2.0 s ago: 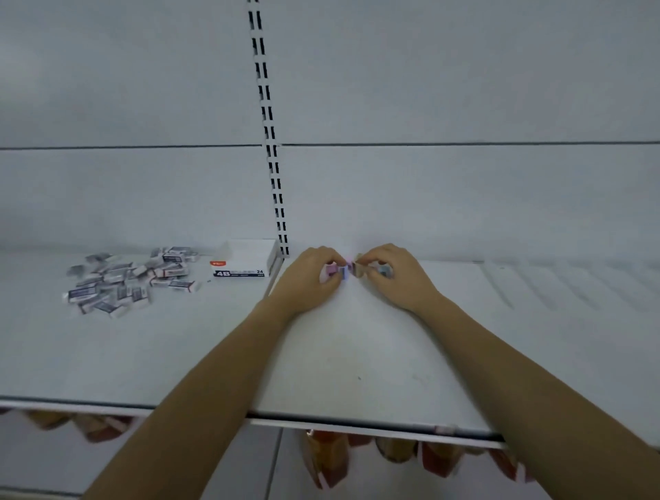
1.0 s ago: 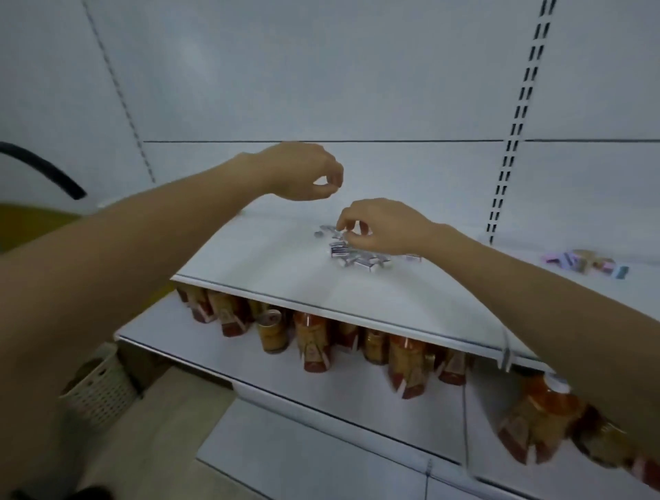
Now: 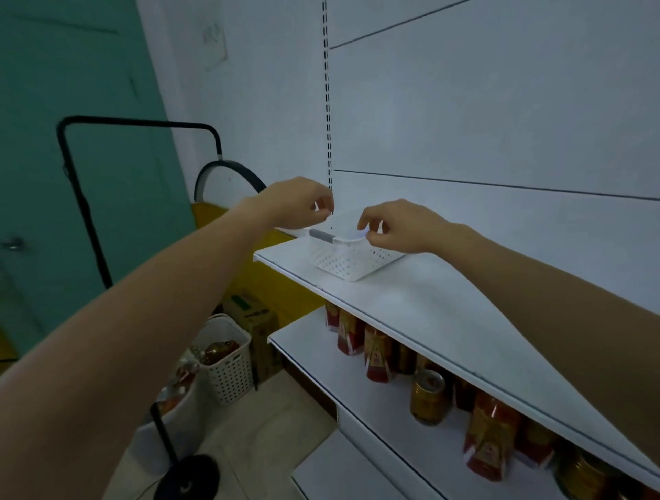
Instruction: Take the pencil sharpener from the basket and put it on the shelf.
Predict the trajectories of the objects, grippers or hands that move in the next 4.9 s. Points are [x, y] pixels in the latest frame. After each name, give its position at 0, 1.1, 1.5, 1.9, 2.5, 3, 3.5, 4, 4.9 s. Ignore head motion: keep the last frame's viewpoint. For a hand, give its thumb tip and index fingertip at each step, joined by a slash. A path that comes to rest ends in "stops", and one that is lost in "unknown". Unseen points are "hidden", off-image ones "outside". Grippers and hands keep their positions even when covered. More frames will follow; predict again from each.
purple and blue pencil sharpeners: hidden hidden hidden hidden [367, 244] [367, 243] [397, 202] [537, 211] outside
light blue pencil sharpener: hidden hidden hidden hidden [366, 230] [362, 217] [388, 199] [548, 233] outside
left hand: [330, 210]/[331, 208] [349, 223]/[363, 221] [359, 242]/[377, 235] [358, 246]/[373, 238] [362, 246]/[374, 243] [364, 245]/[373, 244] [392, 207]/[398, 204] [523, 219]/[535, 216] outside
right hand: [367, 231]/[357, 228] [367, 229]/[366, 227] [377, 238]/[375, 234] [374, 252]/[375, 240] [378, 246]/[377, 240] [376, 231]/[377, 224] [411, 210]/[414, 201] [571, 247]/[576, 232] outside

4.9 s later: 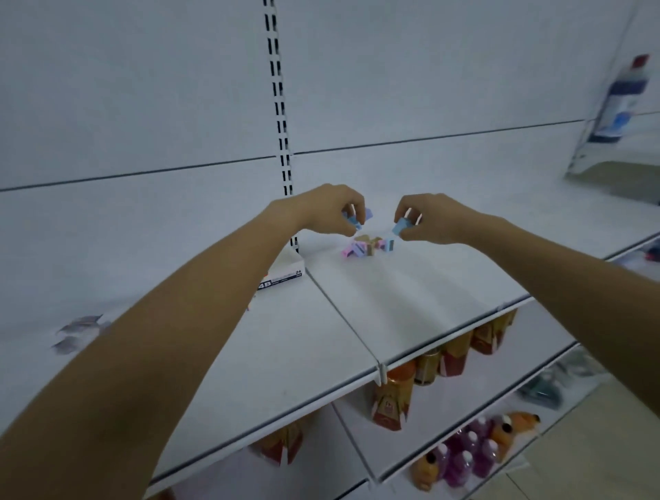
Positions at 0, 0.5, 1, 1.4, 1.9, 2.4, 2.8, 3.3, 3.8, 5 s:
purple and blue pencil sharpeners: [359, 218] [360, 248] [364, 255] [362, 261] hidden hidden hidden hidden hidden hidden
light blue pencil sharpener: [401, 225] [378, 242] [370, 257] [371, 261] [389, 255] stops
left hand: [354, 226]/[362, 221] [359, 251]/[366, 247] [377, 251]/[366, 244] [362, 251]/[352, 241] [217, 236]/[209, 234] outside unknown
right hand: [400, 234]/[396, 223] [384, 245]/[374, 236] [383, 248]/[368, 255] [383, 244]/[368, 252] [266, 290]/[255, 291] outside outside outside outside outside

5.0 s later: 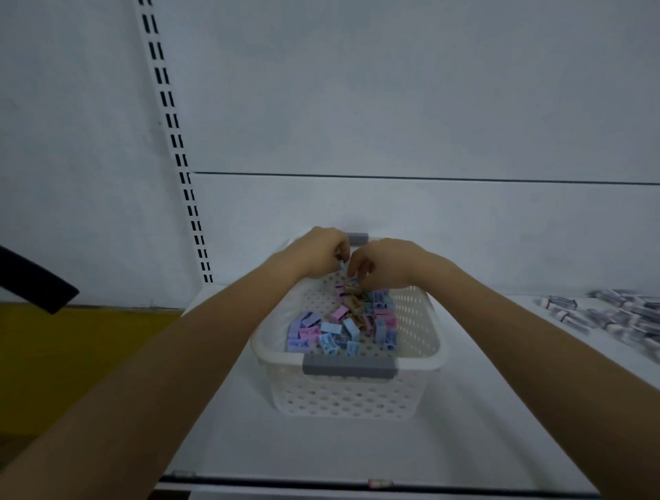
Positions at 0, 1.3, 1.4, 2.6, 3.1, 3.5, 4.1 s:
small bunch of pale blue pencil sharpeners: [341, 259] [317, 218] [322, 214] outside outside outside outside
small pastel pencil sharpener: hidden [354, 268] [362, 256] outside outside outside outside
left hand: [337, 260]/[345, 256] [323, 219]/[327, 214] [329, 215]/[334, 211] outside outside outside outside
right hand: [355, 283]/[344, 274] [349, 285]/[337, 267] [358, 272]/[347, 258] outside outside outside outside

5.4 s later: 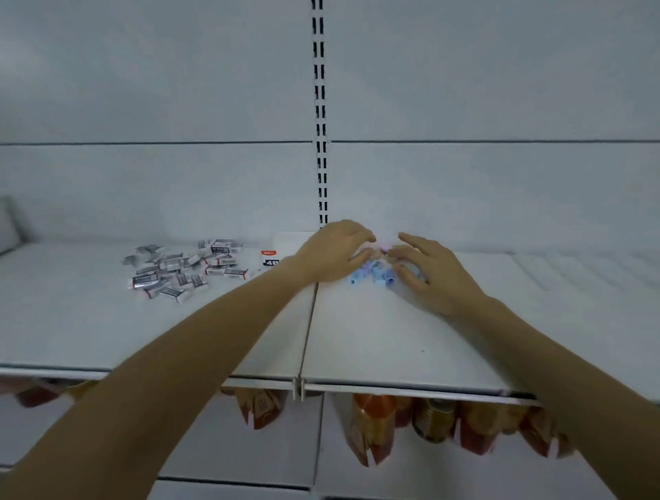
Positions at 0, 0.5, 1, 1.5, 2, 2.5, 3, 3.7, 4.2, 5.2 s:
left hand: [375, 249]/[369, 241] [32, 198]/[67, 185] outside outside outside outside outside outside outside outside
right hand: [396, 266]/[389, 258] [35, 279]/[51, 271] outside outside outside outside outside outside outside outside

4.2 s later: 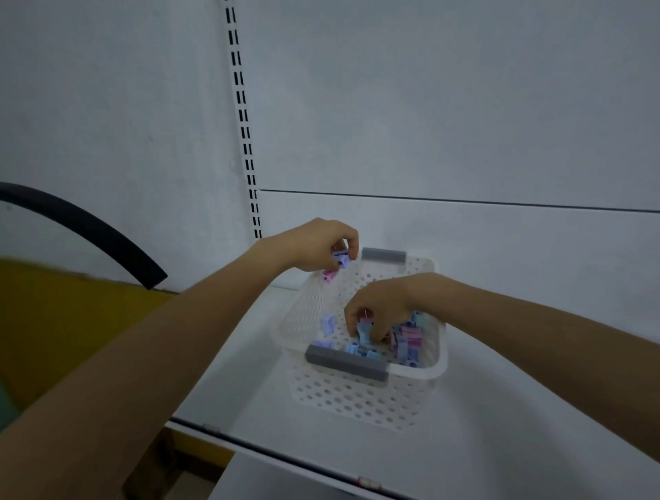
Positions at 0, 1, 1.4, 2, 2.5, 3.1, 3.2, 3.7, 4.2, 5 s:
pink and lavender pencil sharpeners: [336, 264] [568, 277] outside outside outside outside outside outside hidden hidden
light blue pencil sharpener: [364, 329] outside outside hidden outside outside outside outside hidden hidden
left hand: [338, 265]/[351, 259] [568, 281]/[597, 274] outside outside outside outside outside outside outside outside
right hand: [366, 341]/[351, 335] outside outside unknown

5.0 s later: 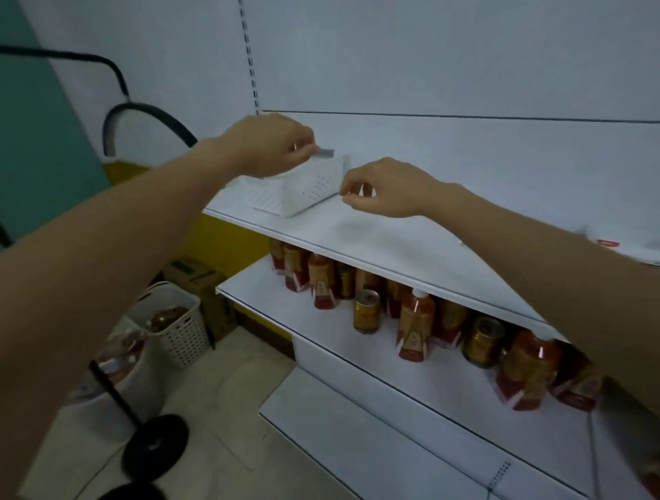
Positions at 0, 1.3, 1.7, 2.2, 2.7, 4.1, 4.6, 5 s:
bunch of purple and blue pencil sharpeners: hidden hidden hidden [286, 192] [294, 191] [303, 147] [289, 129] [318, 132]
light blue pencil sharpener: hidden hidden hidden hidden hidden [308, 184] [306, 165] [331, 136]
left hand: [318, 142]/[311, 145] [284, 186]/[303, 178] [279, 195]/[296, 190] [280, 196]/[299, 196] [288, 194]/[302, 195] [302, 152]/[309, 143] [289, 137]/[296, 126] [316, 139]/[325, 130]
right hand: [343, 195]/[340, 195] [306, 166]/[305, 165] [307, 166]/[309, 165] [307, 167]/[310, 166] [306, 167]/[309, 167] [305, 189]/[304, 185] [305, 167]/[305, 164] [332, 140]/[329, 133]

